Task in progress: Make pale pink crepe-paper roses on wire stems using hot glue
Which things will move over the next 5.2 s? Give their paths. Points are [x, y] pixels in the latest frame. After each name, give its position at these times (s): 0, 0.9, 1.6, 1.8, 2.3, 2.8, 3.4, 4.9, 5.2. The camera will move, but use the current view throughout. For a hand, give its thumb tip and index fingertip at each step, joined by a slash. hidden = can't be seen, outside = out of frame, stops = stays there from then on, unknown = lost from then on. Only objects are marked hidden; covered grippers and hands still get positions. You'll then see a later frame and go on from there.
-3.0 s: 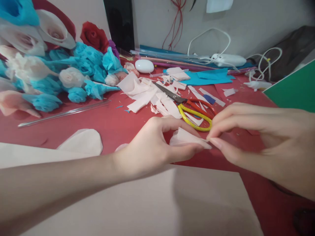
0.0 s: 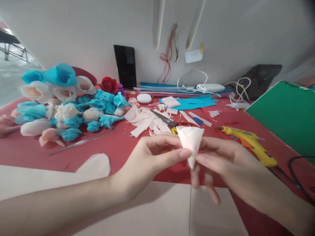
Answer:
pale pink crepe-paper rose on wire stem: [190, 141] [192, 143] [191, 145] [190, 145] [188, 139] [191, 141] [192, 143] [175, 136] [175, 136]
left hand: [192, 150]/[196, 155] [193, 154]/[195, 160] [193, 156]/[194, 159] [194, 155]/[194, 161] [190, 149]/[189, 154] [191, 150]/[193, 154] [191, 152]/[190, 162] [178, 139]/[179, 145] [178, 140]/[180, 145]
right hand: [189, 156]/[187, 165] [188, 157]/[185, 164] [188, 158]/[186, 163] [188, 156]/[189, 166] [193, 157]/[188, 155] [200, 159]/[197, 158] [204, 153]/[204, 164] [206, 151]/[209, 157] [204, 155]/[208, 159]

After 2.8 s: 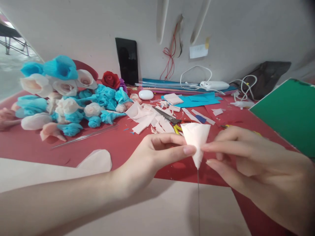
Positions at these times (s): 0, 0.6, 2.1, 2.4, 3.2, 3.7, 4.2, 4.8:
pale pink crepe-paper rose on wire stem: [196, 138] [196, 140] [178, 133] [178, 133] [178, 133] [179, 133] [179, 133] [186, 131]
left hand: [196, 148]/[198, 152] [196, 149]/[194, 160] [182, 136]/[182, 142] [181, 137]/[183, 142] [181, 137]/[183, 141] [181, 138]/[183, 140] [181, 137]/[183, 142] [191, 139]/[183, 143]
right hand: [206, 157]/[203, 156] [211, 151]/[210, 162] [211, 149]/[215, 156] [209, 153]/[213, 158] [199, 143]/[206, 155] [200, 138]/[208, 146] [194, 135]/[192, 148] [185, 162]/[190, 170]

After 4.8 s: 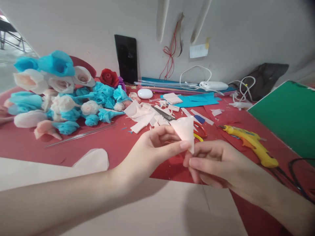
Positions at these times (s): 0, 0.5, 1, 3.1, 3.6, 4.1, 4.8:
pale pink crepe-paper rose on wire stem: [185, 131] [221, 124] [234, 114] hidden hidden hidden outside
left hand: [190, 139]/[182, 144] [200, 157]/[201, 164] [188, 139]/[185, 153] [168, 117]/[165, 130] [177, 134]/[170, 136] [162, 130]/[173, 124] [188, 168]/[190, 180]
right hand: [184, 163]/[188, 171] [188, 157]/[193, 166] [190, 142]/[188, 152] unknown

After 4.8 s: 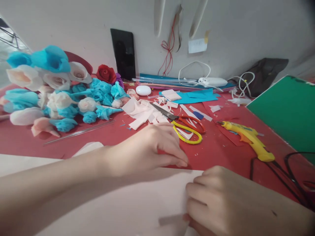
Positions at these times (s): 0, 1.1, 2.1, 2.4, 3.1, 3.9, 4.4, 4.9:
pale pink crepe-paper rose on wire stem: [190, 231] hidden [186, 124] [186, 118] [180, 129] [218, 189] [190, 142] [182, 126]
left hand: [186, 162]/[188, 173] [193, 177]/[188, 194] [166, 120]/[172, 119] [178, 129]/[178, 136] [200, 155]/[209, 159] [210, 161]/[209, 158] [194, 144]/[202, 139] [198, 147]/[197, 151]
right hand: [196, 223]/[204, 226] [196, 218]/[201, 226] [194, 148]/[191, 170] [193, 140]/[180, 159] [189, 152]/[194, 177] [191, 154]/[183, 161] unknown

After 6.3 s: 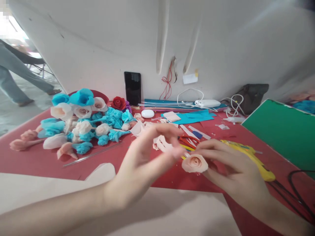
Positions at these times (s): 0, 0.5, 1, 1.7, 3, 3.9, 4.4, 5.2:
pale pink crepe-paper rose on wire stem: [195, 163] [203, 154] [233, 144] [175, 174] [216, 159] [204, 159] [197, 152] [209, 141]
pale pink crepe-paper petal: [133, 180] [133, 180] [133, 180] [133, 184] [200, 150] [207, 149] [202, 144] [201, 143]
right hand: [196, 163]/[192, 162] [203, 158]/[199, 157] [222, 153]/[219, 165] [177, 178]/[174, 191] [200, 174]/[197, 168] [192, 170]/[184, 168] [188, 180]/[189, 176] [207, 158]/[204, 175]

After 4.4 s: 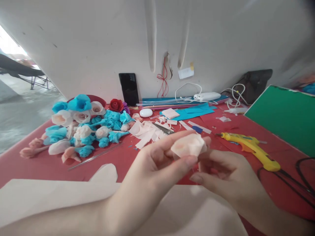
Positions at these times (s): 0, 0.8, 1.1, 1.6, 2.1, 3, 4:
pale pink crepe-paper rose on wire stem: [190, 147] [201, 136] [196, 140] [193, 146] [186, 164] [193, 179] [193, 175]
pale pink crepe-paper petal: [191, 139] [192, 138] [192, 139] [195, 146] [185, 166] [191, 184] [190, 186]
left hand: [198, 155]/[203, 143] [173, 129]/[193, 127] [196, 160]/[200, 156] [199, 169]/[201, 168] [201, 183]/[191, 164] [189, 182]/[210, 188] [192, 180]/[204, 184]
right hand: [182, 175]/[185, 171] [199, 152]/[199, 169] [196, 158]/[197, 172] [193, 166]/[203, 187] [192, 176]/[199, 187] [199, 191]/[205, 193] [202, 187]/[201, 191]

